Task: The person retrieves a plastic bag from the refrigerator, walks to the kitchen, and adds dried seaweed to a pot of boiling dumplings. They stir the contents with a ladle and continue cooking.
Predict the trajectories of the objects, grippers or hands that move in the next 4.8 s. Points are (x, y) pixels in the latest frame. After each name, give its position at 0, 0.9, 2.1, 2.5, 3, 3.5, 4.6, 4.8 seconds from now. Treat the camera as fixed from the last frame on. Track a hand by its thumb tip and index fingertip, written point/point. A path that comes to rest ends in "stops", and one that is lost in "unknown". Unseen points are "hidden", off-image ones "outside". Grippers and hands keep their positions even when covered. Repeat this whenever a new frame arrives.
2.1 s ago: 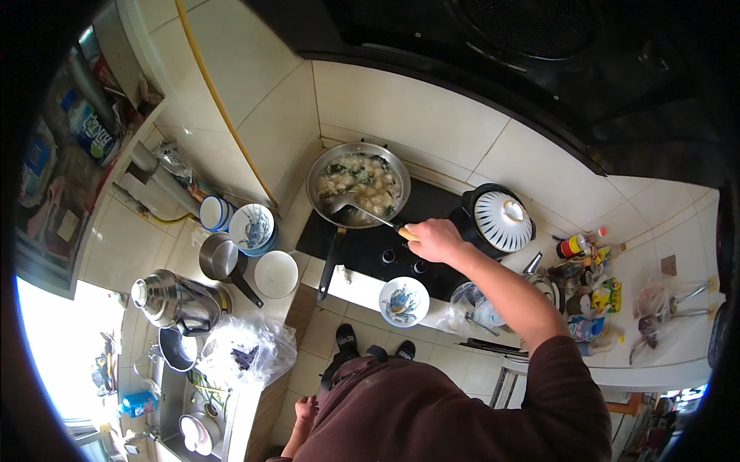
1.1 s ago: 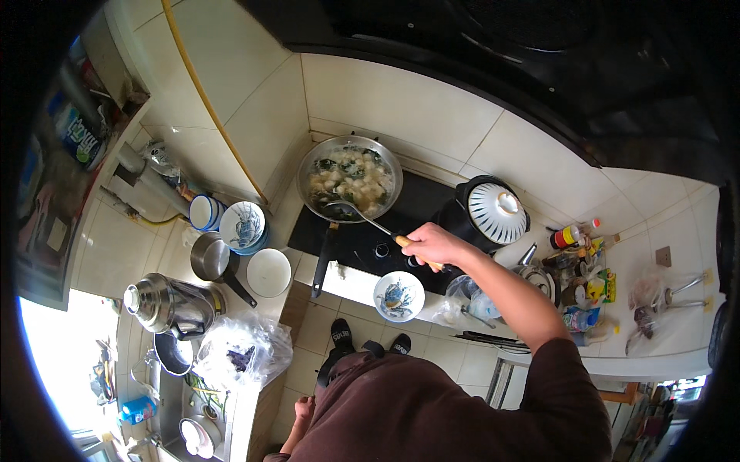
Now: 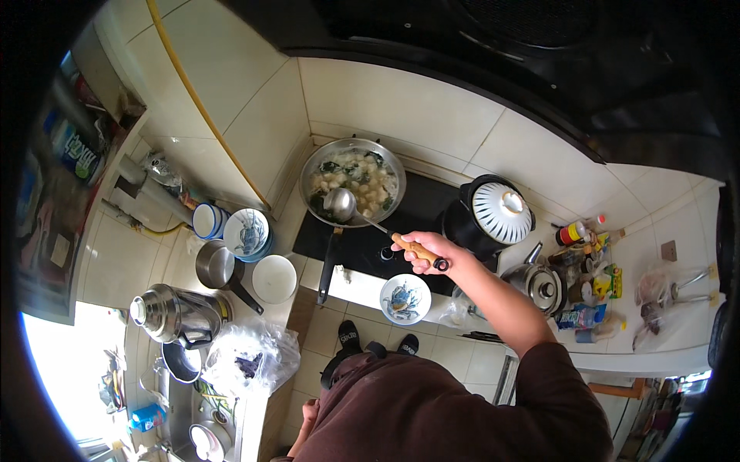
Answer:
metal ladle with wooden handle: (379, 228) (363, 230) (402, 223) (401, 217) (411, 212) (394, 217) (384, 215) (372, 211)
right hand: (406, 236)/(397, 249) (394, 265)/(405, 268) (443, 250)/(452, 251) (442, 241)/(451, 240) (456, 235)/(461, 232) (431, 239)/(433, 233) (418, 240)/(421, 232) (403, 236)/(406, 229)

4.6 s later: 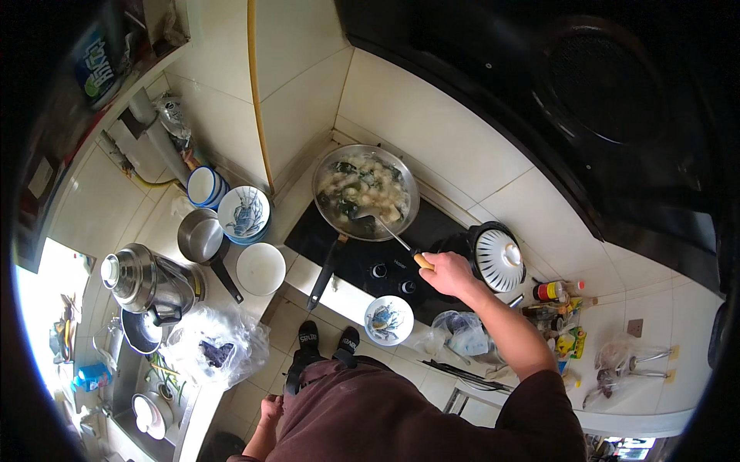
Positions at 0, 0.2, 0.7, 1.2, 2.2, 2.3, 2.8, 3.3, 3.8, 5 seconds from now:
metal ladle with wooden handle: (395, 236) (384, 228) (383, 208) (377, 218) (382, 226) (387, 232) (390, 232) (390, 240) (386, 242) (381, 245)
left hand: (281, 396)/(283, 399) (280, 395)/(281, 398) (281, 394)/(283, 398) (279, 392)/(280, 396) (279, 389)/(280, 393) (278, 391)/(279, 395) (276, 385)/(277, 390) (270, 387)/(270, 392) stops
right hand: (423, 269)/(427, 262) (409, 262)/(412, 254) (401, 249)/(406, 250) (394, 255)/(399, 252) (401, 267)/(406, 271) (407, 271)/(411, 275) (407, 268)/(408, 272) (402, 266)/(400, 273) (409, 260)/(394, 267) (391, 283)/(392, 290)

